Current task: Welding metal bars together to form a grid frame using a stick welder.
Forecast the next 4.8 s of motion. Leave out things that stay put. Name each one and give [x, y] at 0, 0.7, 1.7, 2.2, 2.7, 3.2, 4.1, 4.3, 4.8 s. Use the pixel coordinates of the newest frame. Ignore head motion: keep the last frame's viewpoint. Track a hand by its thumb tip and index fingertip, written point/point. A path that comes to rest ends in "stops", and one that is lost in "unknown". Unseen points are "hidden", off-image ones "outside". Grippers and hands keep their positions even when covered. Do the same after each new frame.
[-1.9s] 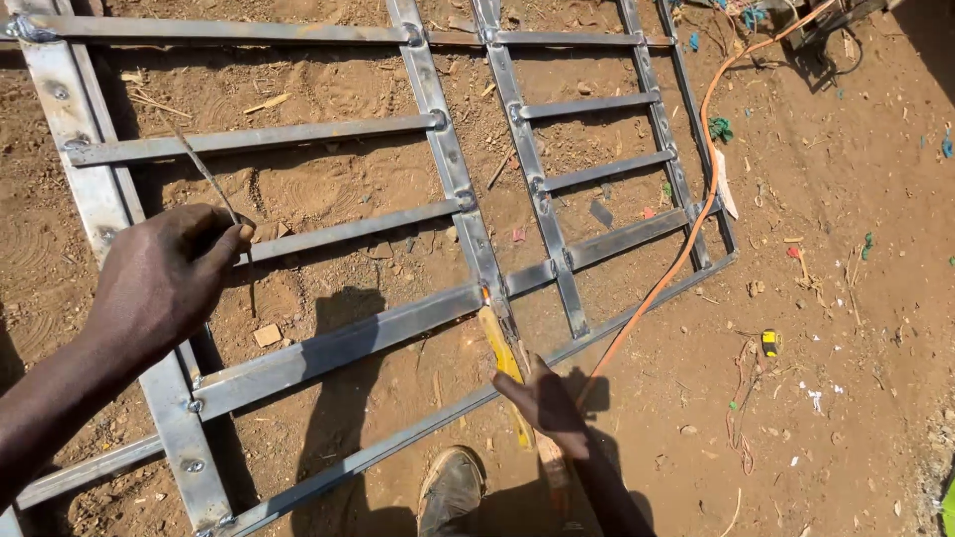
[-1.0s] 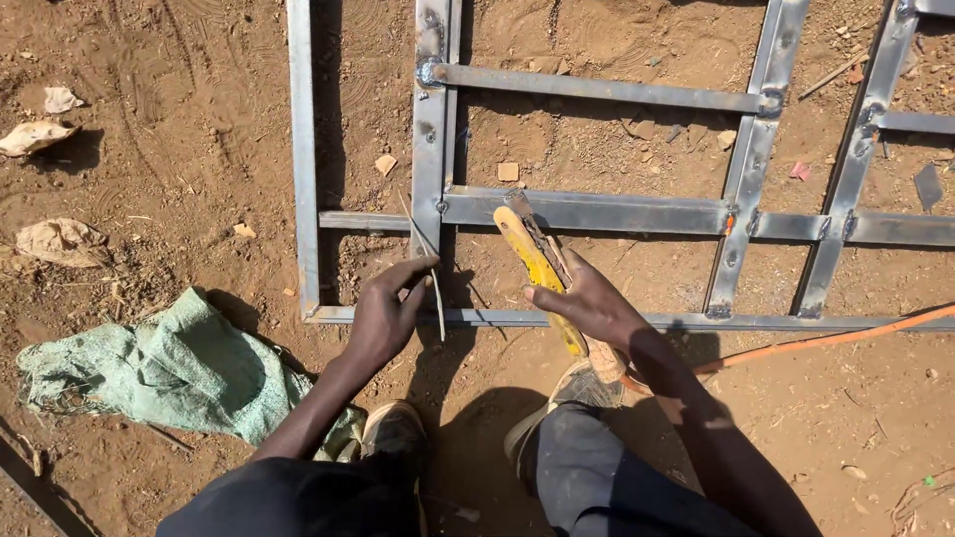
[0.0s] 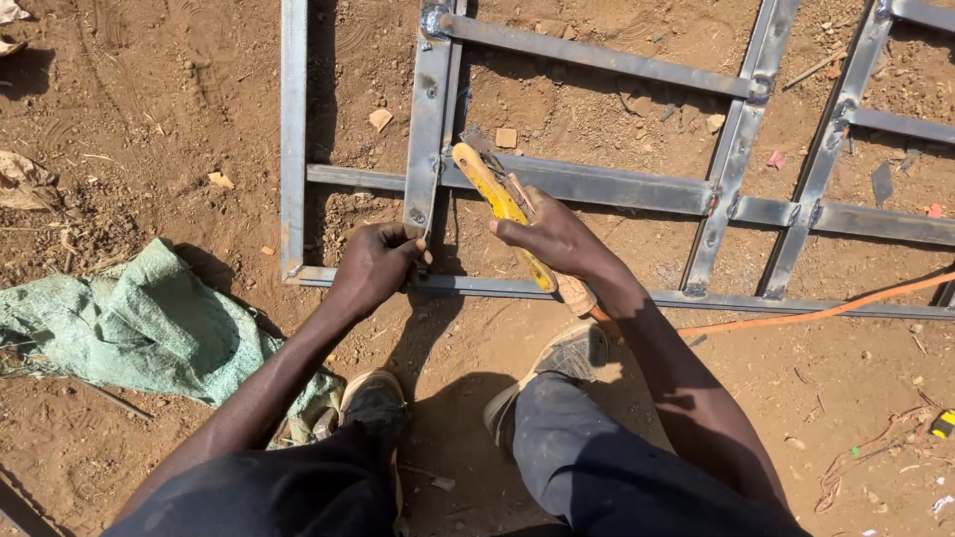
yellow electrode holder: [510, 212] [499, 208] stops
orange welding cable: [783, 319] [780, 317] [774, 316] [769, 316] [767, 315] [762, 311] stops
right hand: [480, 229]/[523, 192] [469, 223]/[511, 191] [480, 225]/[519, 190] [473, 225]/[517, 191] [474, 221]/[519, 189] [472, 225]/[515, 195] [469, 229]/[505, 203] [465, 229]/[499, 205] [471, 231]/[515, 197]

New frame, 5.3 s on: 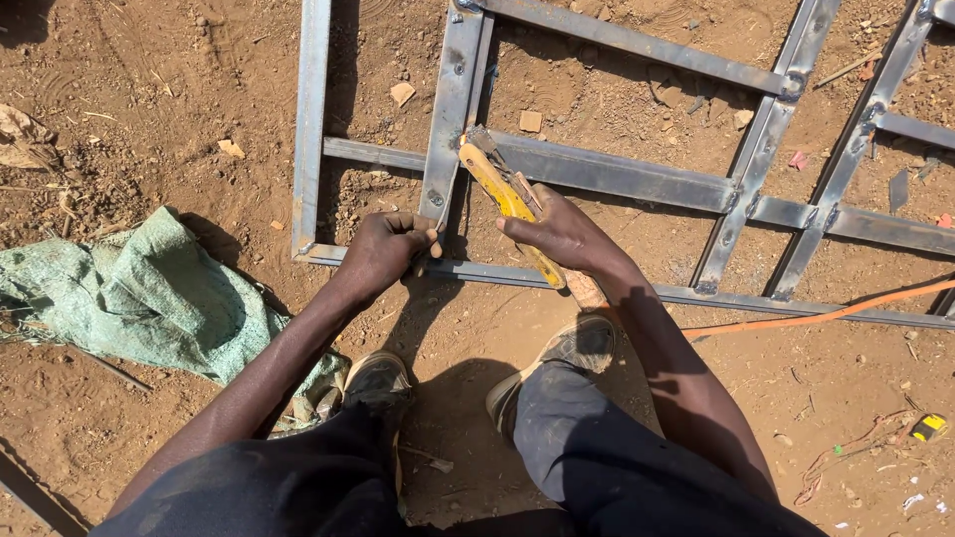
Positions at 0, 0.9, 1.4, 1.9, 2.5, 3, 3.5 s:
right hand: [493, 224]/[515, 209] [494, 230]/[519, 209] [480, 226]/[521, 194] [482, 227]/[524, 191] [484, 237]/[528, 198] [488, 235]/[529, 197] [484, 242]/[526, 200]

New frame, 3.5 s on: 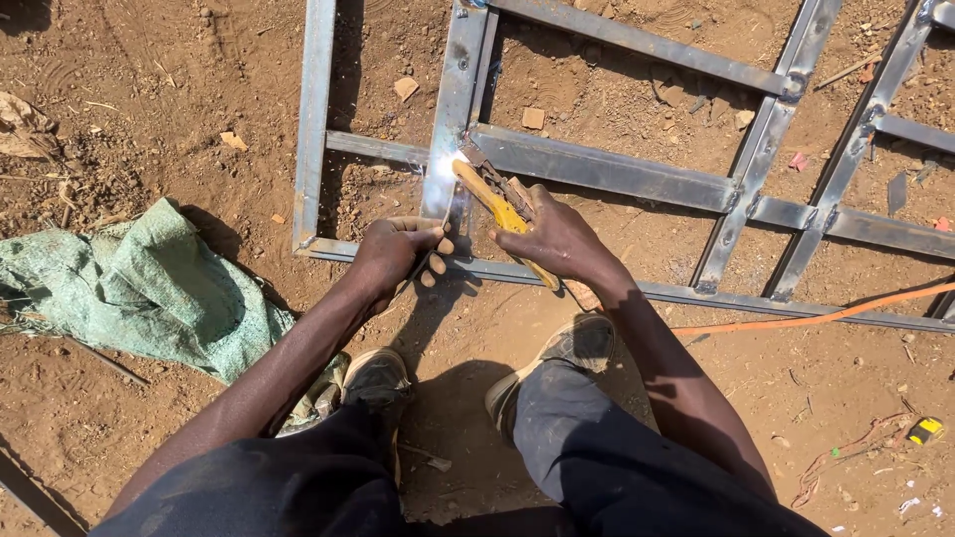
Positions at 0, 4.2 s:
yellow electrode holder: [509, 215] outside
orange welding cable: [783, 324] outside
right hand: [486, 238]/[528, 198] outside

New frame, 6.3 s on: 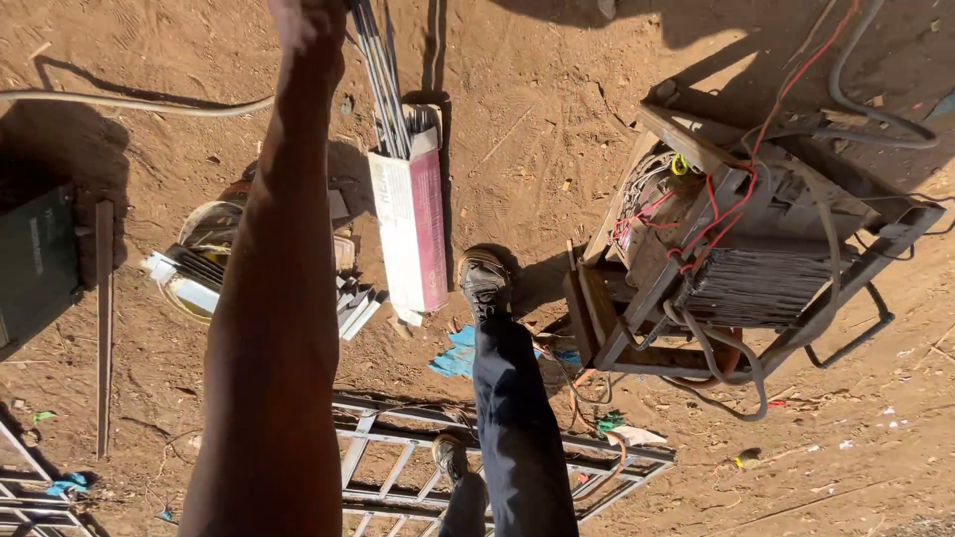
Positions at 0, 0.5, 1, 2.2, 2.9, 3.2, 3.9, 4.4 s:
orange welding cable: hidden hidden [711, 521] outside outside outside outside outside
bunch of welding electrodes: [379, 82] [376, 447] hidden hidden outside outside outside outside
left hand: outside [267, 351]/[292, 345] outside outside outside outside outside outside

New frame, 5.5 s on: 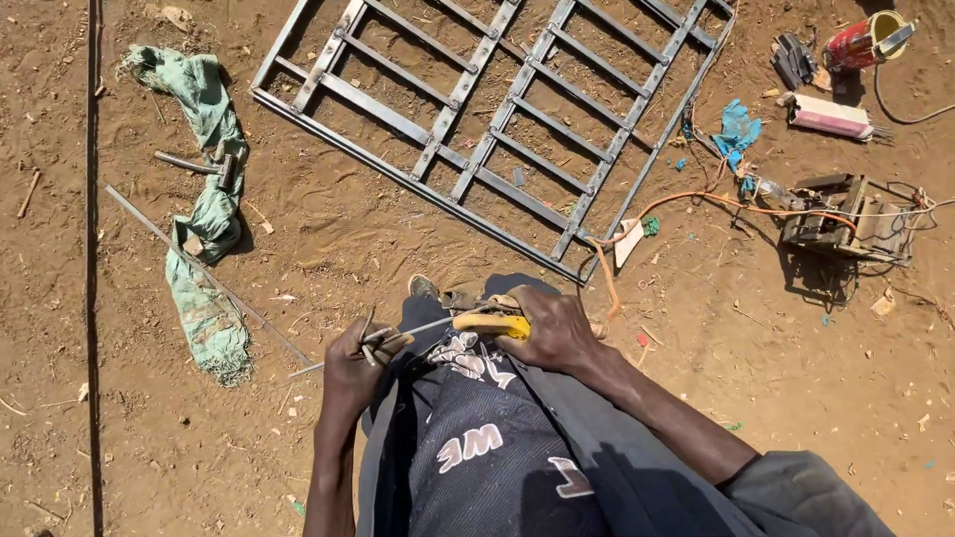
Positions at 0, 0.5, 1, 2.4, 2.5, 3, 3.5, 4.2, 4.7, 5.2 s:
yellow electrode holder: [500, 318] [499, 330] [484, 324] [355, 72] [340, 84] [329, 145] [326, 132] [327, 120] [330, 129] [330, 132]
orange welding cable: [657, 206] [638, 226] [623, 220] [471, 49] [447, 53] [374, 104] [406, 88] [412, 80] [418, 87] [420, 92]
bunch of welding electrodes: [366, 337] [349, 306] [340, 311] [238, 139] [268, 150] [314, 184] [309, 177] stops
single welding electrode: [406, 333] [395, 316] [379, 318] [313, 15] [302, 29] [328, 117] [319, 89] [318, 79] [323, 85] [323, 89]
left hand: [408, 337]/[386, 340] [383, 321]/[360, 328] [369, 324]/[342, 331] [223, 129]/[229, 131] [263, 146]/[268, 148] [317, 209]/[313, 210] [301, 118]/[312, 133] [312, 126]/[328, 136] stops
right hand: [501, 340]/[510, 299] [491, 345]/[514, 311] [482, 345]/[500, 307] [343, 80]/[384, 83] [329, 92]/[363, 92] [311, 150]/[333, 147] [310, 134]/[339, 132] [316, 120]/[340, 123] [327, 140]/[338, 129] [318, 138]/[342, 136]

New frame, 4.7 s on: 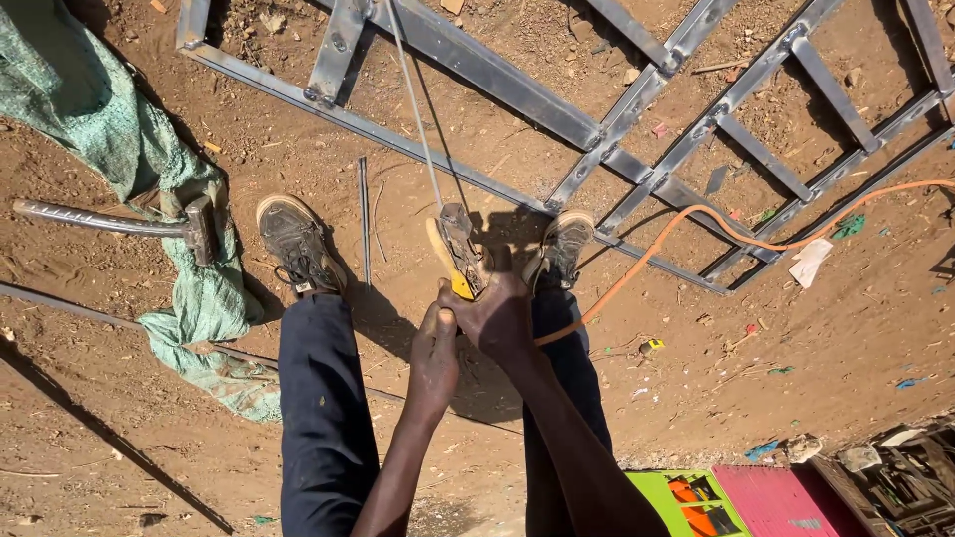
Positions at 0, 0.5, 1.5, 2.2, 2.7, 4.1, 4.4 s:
yellow electrode holder: [458, 257] [452, 252] [451, 254] [449, 254] [451, 253] [498, 337] [514, 337]
orange welding cable: [697, 207] [694, 214] [694, 216] [692, 216] [692, 217] [640, 266] [710, 261]
single welding electrode: [415, 104] [411, 108] [404, 113] [404, 116] [407, 118] [457, 178] [485, 176]
metal-handled hammer: [137, 225] [137, 225] [137, 225] [137, 225] [137, 225] [133, 241] [130, 354]
left hand: [442, 308]/[466, 298] [437, 306]/[457, 285] [432, 308]/[456, 290] [435, 310]/[457, 291] [435, 307]/[460, 294] [172, 268]/[154, 259] [131, 412]/[97, 394]
right hand: [463, 306]/[474, 258] [435, 283]/[477, 258] [436, 284]/[478, 254] [428, 282]/[481, 249] [431, 281]/[480, 250] [476, 350]/[512, 319] [493, 348]/[524, 326]

